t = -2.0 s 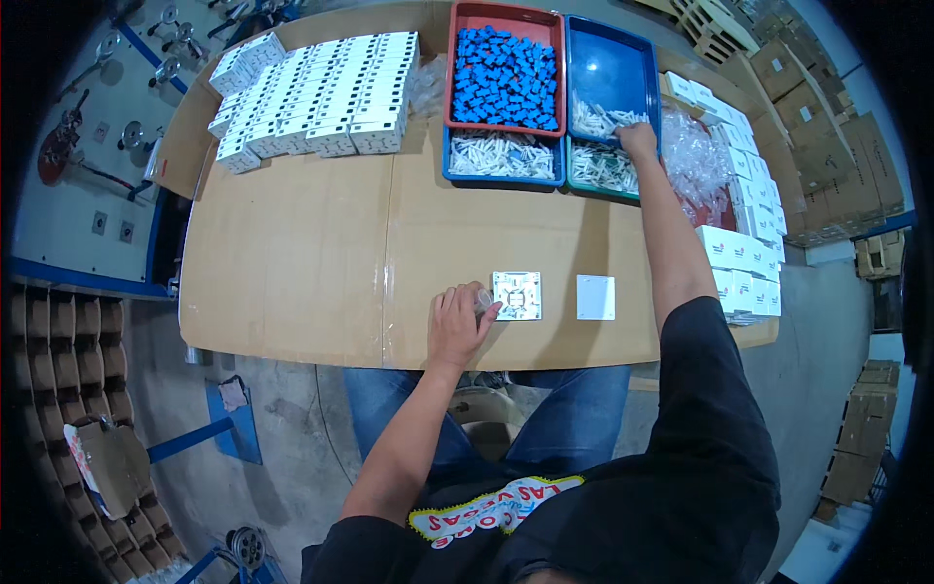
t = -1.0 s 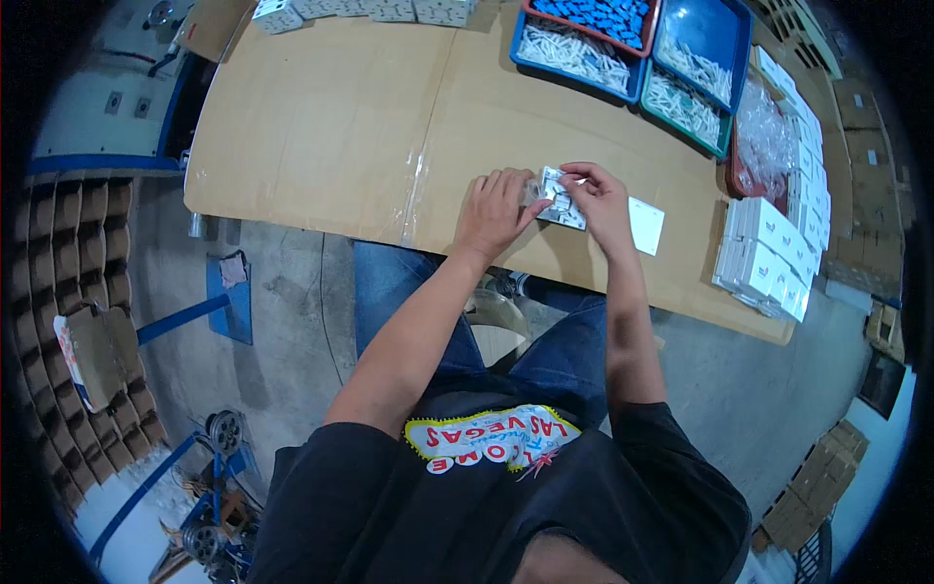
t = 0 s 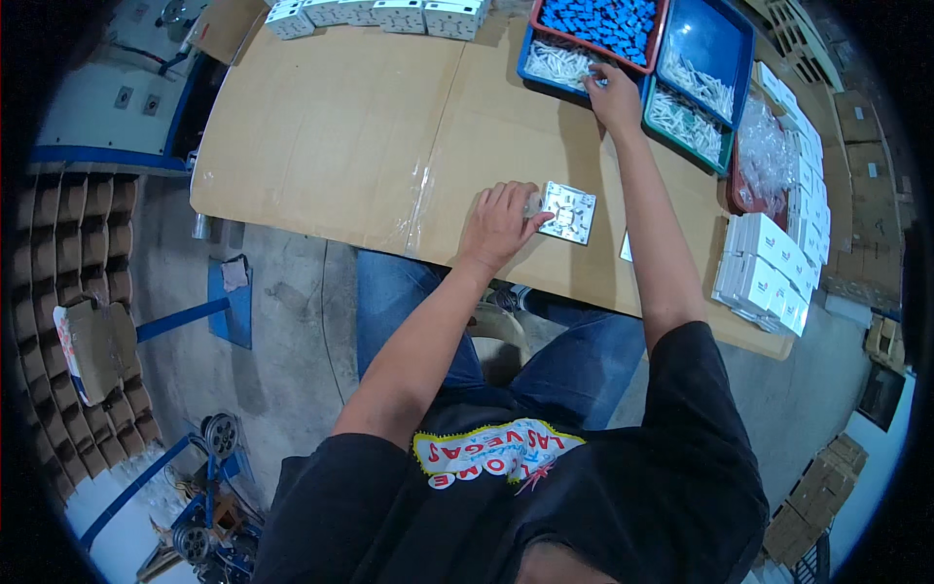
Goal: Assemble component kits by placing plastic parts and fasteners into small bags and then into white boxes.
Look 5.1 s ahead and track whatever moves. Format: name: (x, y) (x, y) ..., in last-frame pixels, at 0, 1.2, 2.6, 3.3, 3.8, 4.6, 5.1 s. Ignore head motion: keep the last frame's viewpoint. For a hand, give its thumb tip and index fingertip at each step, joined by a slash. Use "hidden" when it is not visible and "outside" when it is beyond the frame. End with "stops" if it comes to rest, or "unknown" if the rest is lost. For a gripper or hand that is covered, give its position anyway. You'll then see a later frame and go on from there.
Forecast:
small clear plastic bag: (533, 203) (527, 206) (528, 205) (528, 205) (530, 203) (530, 201) (551, 220)
white plastic wall plug: (593, 77) (596, 185) hidden hidden hidden hidden hidden
small white fastener: hidden hidden hidden hidden (689, 143) (540, 192) hidden
left hand: (551, 218)/(533, 191) (542, 217)/(529, 190) (542, 218)/(525, 189) (539, 215)/(522, 189) (542, 215)/(524, 188) (535, 209)/(527, 185) (519, 172)/(563, 187)
right hand: (587, 75)/(593, 69) (578, 177)/(576, 174) (687, 131)/(691, 133) (673, 121)/(683, 126) (683, 138)/(685, 142) (544, 199)/(547, 194) (617, 280)/(611, 278)

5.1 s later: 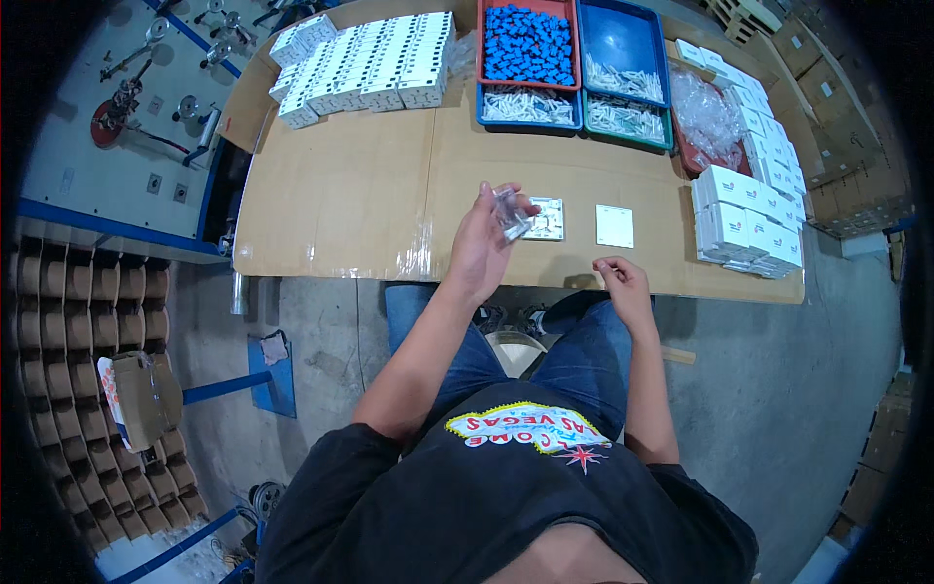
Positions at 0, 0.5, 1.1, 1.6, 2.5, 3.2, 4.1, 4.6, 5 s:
small clear plastic bag: (511, 215) (512, 225) (487, 237) (495, 240) (505, 241) (517, 272) (535, 268) stops
small white fastener: hidden hidden hidden (640, 87) (597, 215) (527, 253) hidden hidden hidden
left hand: (477, 185)/(515, 190) (488, 197)/(523, 210) (477, 207)/(495, 229) (483, 210)/(505, 231) (488, 215)/(515, 230) (493, 244)/(536, 255) (528, 262)/(542, 261) (518, 253)/(524, 250) (526, 260)/(529, 251)
right hand: (598, 265)/(594, 267) (588, 258)/(586, 258) (645, 109)/(647, 107) (635, 86)/(640, 86) (601, 216)/(605, 213) (531, 255)/(532, 249) (554, 265)/(559, 258) stops

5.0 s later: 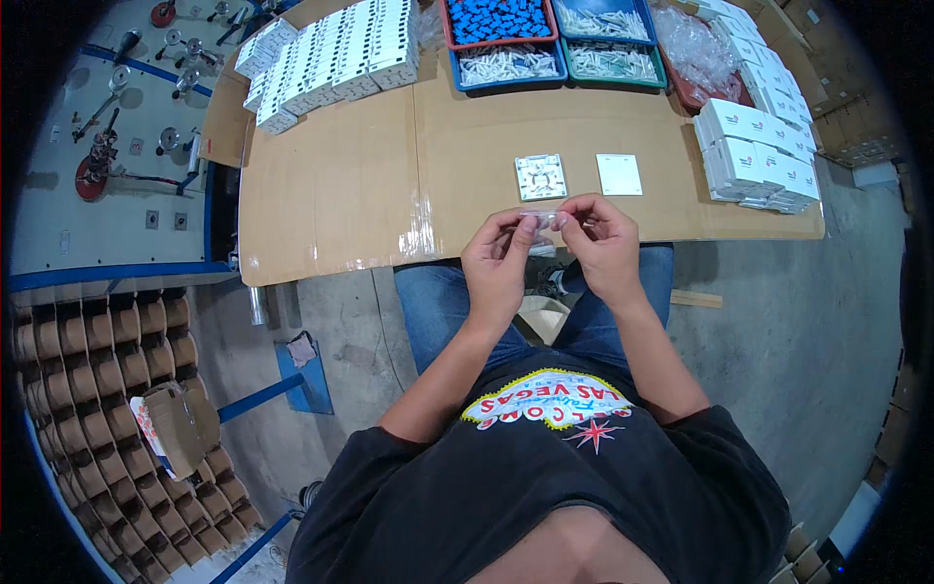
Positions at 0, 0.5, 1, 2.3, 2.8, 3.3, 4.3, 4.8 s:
small clear plastic bag: (543, 231) (541, 233) (538, 236) (541, 239) (535, 239) (535, 247) (542, 183) (541, 189)
left hand: (528, 222)/(530, 212) (524, 221)/(525, 215) (523, 222)/(523, 210) (535, 226)/(531, 218) (537, 229)/(532, 225) (528, 236)/(535, 226) (533, 181)/(531, 176) (529, 182)/(525, 177)
right hand: (557, 218)/(557, 212) (550, 224)/(548, 215) (549, 225)/(548, 216) (546, 230)/(547, 222) (544, 231)/(547, 225) (553, 243)/(547, 239) (556, 182)/(552, 176) (555, 191)/(555, 187)

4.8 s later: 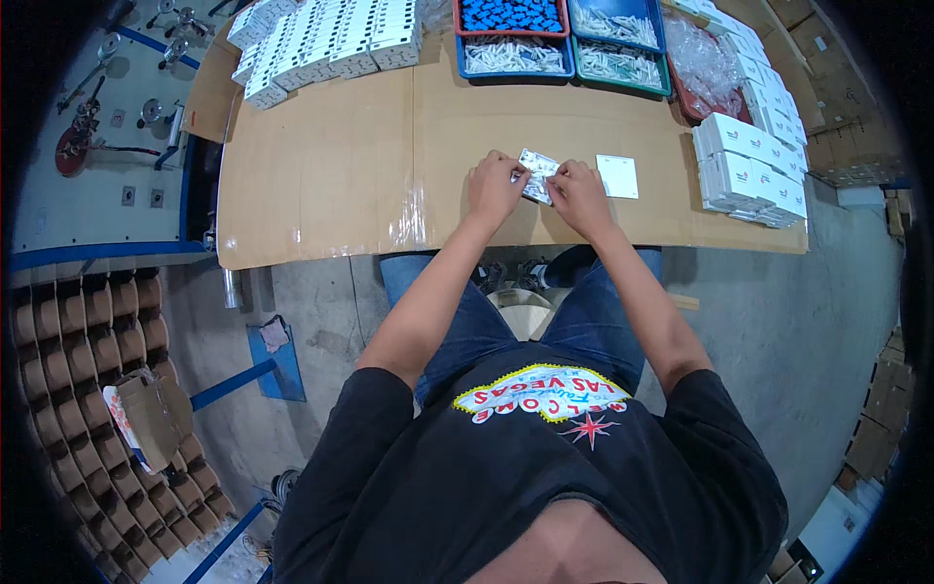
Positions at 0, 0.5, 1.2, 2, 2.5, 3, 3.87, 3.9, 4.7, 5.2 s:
small clear plastic bag: (537, 184) (530, 189) (537, 184) (529, 182) (511, 211) (510, 219) hidden hidden hidden (543, 228)
white square switch base: (537, 175) (536, 178) (539, 183) (531, 185) (515, 215) (516, 224) (513, 226) (513, 226) (512, 241) (546, 233)
white square cover plate: (617, 177) (617, 177) (618, 177) (651, 189) (618, 196) (548, 217) (533, 217) (534, 216) (542, 230) (567, 195)
left hand: (526, 176)/(522, 170) (532, 199)/(526, 181) (542, 211)/(511, 161) (536, 211)/(504, 178) (475, 193)/(517, 172) (486, 199)/(520, 174) (502, 212)/(524, 172) (502, 212)/(523, 172) (486, 191)/(541, 194) (507, 200)/(562, 202)
right hand: (551, 187)/(552, 182) (549, 193)/(551, 190) (617, 182)/(636, 173) (658, 178)/(665, 172) (648, 178)/(611, 155) (524, 223)/(542, 184) (510, 239)/(532, 190) (510, 239)/(531, 190) (542, 268)/(534, 199) (567, 188)/(542, 167)

